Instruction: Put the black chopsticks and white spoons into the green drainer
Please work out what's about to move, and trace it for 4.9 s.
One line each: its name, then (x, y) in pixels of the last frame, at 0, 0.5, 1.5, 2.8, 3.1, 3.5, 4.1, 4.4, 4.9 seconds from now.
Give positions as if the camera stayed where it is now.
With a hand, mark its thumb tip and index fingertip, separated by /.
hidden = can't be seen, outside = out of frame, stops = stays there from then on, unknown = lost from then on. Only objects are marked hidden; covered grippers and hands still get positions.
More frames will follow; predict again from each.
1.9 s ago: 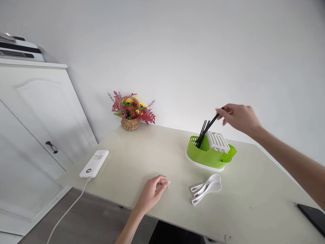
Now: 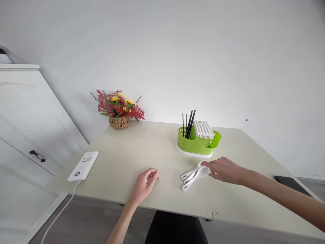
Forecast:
white spoon: (196, 178) (193, 181) (198, 187) (204, 142) (194, 128) (189, 132) (178, 132) stops
right hand: (212, 171)/(203, 168) (207, 174)/(198, 174) (206, 177)/(204, 181) (202, 140)/(200, 142) (199, 128)/(198, 130) (197, 130)/(196, 131) (183, 137)/(185, 139) (179, 136)/(184, 140) (177, 135)/(180, 131)

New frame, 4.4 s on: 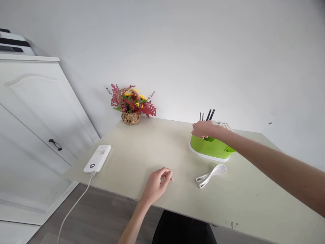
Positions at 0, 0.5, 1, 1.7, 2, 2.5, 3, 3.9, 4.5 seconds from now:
white spoon: (213, 175) (213, 175) (213, 175) (208, 176) (206, 174) (212, 187) (228, 142) (207, 131) (199, 133)
right hand: (195, 135)/(201, 139) (194, 133)/(197, 129) (222, 164)/(211, 160) (220, 170)/(217, 167) (220, 169)/(217, 168) (227, 171)/(222, 175) (242, 142)/(239, 150) (217, 130)/(216, 136) (202, 134)/(200, 133)

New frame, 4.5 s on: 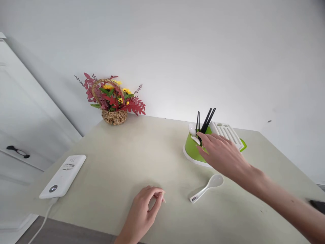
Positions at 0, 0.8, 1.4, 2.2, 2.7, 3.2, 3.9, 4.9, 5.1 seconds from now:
green drainer: (211, 144) (211, 144) (211, 144) (211, 144) (211, 144) (211, 144) (211, 144) (223, 144) (232, 144)
white spoon: (208, 187) (204, 185) (247, 158) (212, 143) (206, 146) (209, 146) (205, 145) (243, 139) (243, 139)
left hand: (162, 196)/(165, 200) (179, 171)/(178, 173) (184, 162)/(183, 164) (182, 166)/(184, 167) (182, 166)/(185, 167) (183, 166)/(184, 168) (183, 166)/(185, 167) (181, 170)/(183, 170) (180, 171)/(183, 171)
right hand: (200, 145)/(197, 141) (219, 173)/(216, 176) (275, 161)/(267, 158) (223, 144)/(216, 144) (215, 148)/(207, 149) (218, 151)/(216, 139) (208, 146)/(210, 146) (232, 147)/(236, 129) (243, 146)/(249, 128)

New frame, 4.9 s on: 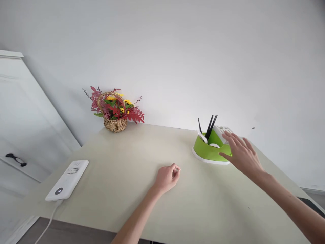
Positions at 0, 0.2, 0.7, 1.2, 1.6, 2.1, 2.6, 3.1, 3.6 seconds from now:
green drainer: (214, 148) (223, 148) (229, 146) stops
right hand: (220, 150)/(223, 134) (230, 150)/(234, 134) (215, 168)/(212, 152) (191, 167)/(190, 156) stops

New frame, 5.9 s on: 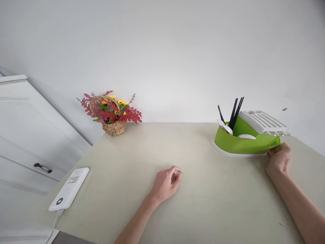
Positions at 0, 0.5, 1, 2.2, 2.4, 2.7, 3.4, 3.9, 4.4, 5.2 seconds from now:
green drainer: (247, 138) (241, 139) (224, 142) (184, 151) stops
bunch of black chopsticks: (234, 115) (234, 115) (234, 115) (234, 115) (234, 115) (234, 115) (172, 127) (171, 128) (118, 124) (107, 165)
left hand: (180, 175)/(182, 176) (180, 176)/(183, 176) (180, 176)/(183, 176) (179, 177)/(181, 178) (161, 168)/(163, 170) (146, 140)/(147, 140) (182, 108)/(176, 116) (168, 109)/(169, 117) (100, 104)/(108, 104) (123, 153)/(122, 157)
right hand: (281, 145)/(266, 141) (268, 144)/(262, 143) (250, 144)/(245, 142) (204, 168)/(203, 149) (203, 169)/(204, 150) (204, 166)/(205, 149) (204, 163)/(205, 147) (205, 164)/(205, 148) (205, 165)/(205, 150) (208, 164)/(207, 151)

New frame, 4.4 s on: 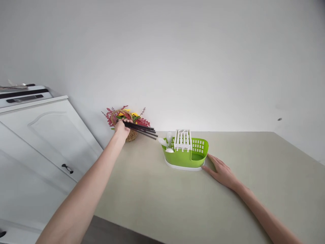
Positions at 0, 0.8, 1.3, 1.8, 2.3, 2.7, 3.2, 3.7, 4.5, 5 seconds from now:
bunch of black chopsticks: (138, 128) (129, 156) (133, 157) (133, 158) (130, 172) (130, 172) (130, 172) (130, 172) (130, 172) hidden
white spoon: (170, 150) (170, 150) (170, 150) (170, 150) (170, 150) (170, 150) hidden hidden hidden (171, 144)
left hand: (123, 116)/(128, 116) (135, 155)/(135, 158) (138, 157)/(138, 158) (139, 158)/(140, 157) (141, 151)/(141, 150) (170, 147)/(170, 142) (172, 145)/(171, 133) (174, 137)/(175, 133) (173, 137)/(174, 136) (175, 130)/(173, 131)

